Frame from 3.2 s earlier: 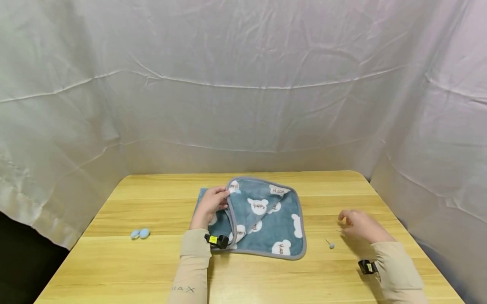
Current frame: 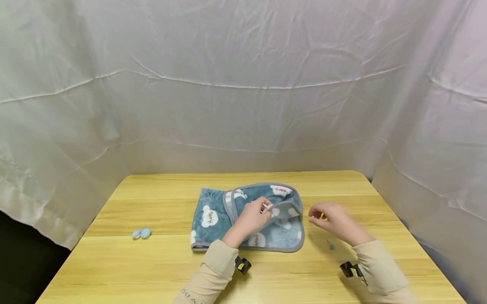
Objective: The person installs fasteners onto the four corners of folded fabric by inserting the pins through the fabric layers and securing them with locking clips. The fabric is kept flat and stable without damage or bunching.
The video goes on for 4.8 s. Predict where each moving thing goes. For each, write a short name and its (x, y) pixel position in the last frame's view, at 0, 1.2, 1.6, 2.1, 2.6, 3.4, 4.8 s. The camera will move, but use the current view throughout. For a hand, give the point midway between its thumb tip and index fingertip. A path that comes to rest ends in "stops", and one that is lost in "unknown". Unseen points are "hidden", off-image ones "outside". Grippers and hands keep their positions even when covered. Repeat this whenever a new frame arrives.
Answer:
blue-headed fastener pin: (310, 219) (274, 213) (274, 211) hidden hidden hidden hidden
left hand: (273, 209) (272, 201) (272, 201) (278, 211) (274, 216) (177, 217) (142, 230)
right hand: (311, 219) (274, 213) (276, 208) (279, 201) (276, 210) stops

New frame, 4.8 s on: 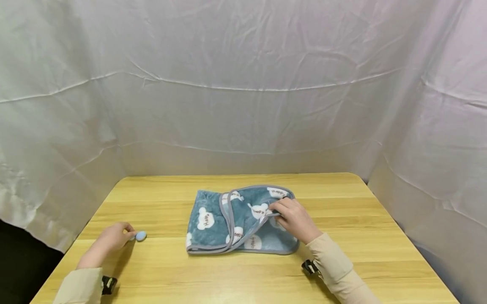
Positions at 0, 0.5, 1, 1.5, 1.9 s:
light blue locking clip: (131, 237) (140, 223) (150, 208) (190, 191) (223, 185)
left hand: (137, 233) (136, 225) (155, 207) (195, 189) (227, 185)

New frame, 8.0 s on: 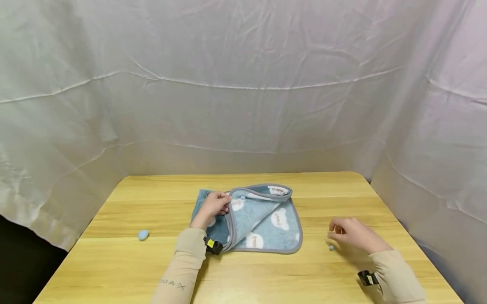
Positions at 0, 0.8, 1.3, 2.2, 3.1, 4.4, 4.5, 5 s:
teal bear-print fabric: (247, 220) (247, 222) (247, 222) (245, 219) (232, 218) stops
blue-headed fastener pin: (331, 247) (331, 247) (331, 247) (329, 245) (281, 218) (271, 208) (271, 208) hidden
left hand: (232, 199) (263, 211) (280, 248) (280, 241) (269, 202) (269, 203) (270, 203) (272, 208)
right hand: (329, 235) (330, 245) (330, 248) (329, 245) (282, 221) (275, 206) (275, 204) (274, 202)

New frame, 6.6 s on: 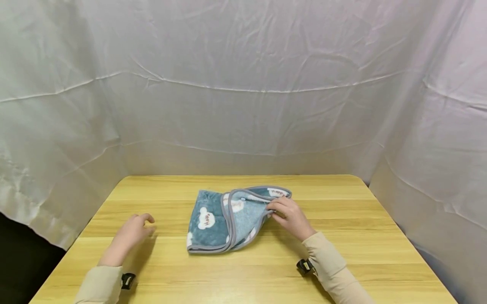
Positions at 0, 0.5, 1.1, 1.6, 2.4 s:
light blue locking clip: (143, 233) (144, 232) (154, 222) (182, 205) (233, 188)
left hand: (157, 226) (150, 232) (160, 222) (188, 205) (237, 187)

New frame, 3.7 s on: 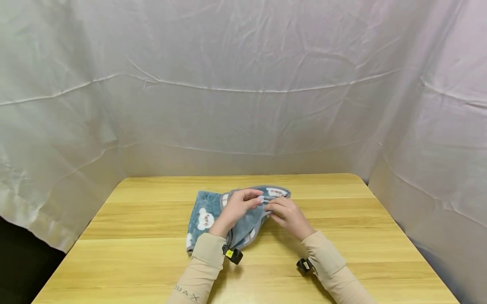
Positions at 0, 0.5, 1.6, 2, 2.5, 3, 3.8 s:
light blue locking clip: (260, 198) (262, 200) (264, 203) (271, 219) (281, 239) stops
left hand: (263, 196) (265, 198) (254, 197) (221, 198) (204, 209) (201, 213) (198, 215)
right hand: (267, 212) (269, 211) (269, 212) (277, 219) (287, 244) (278, 239) (235, 193)

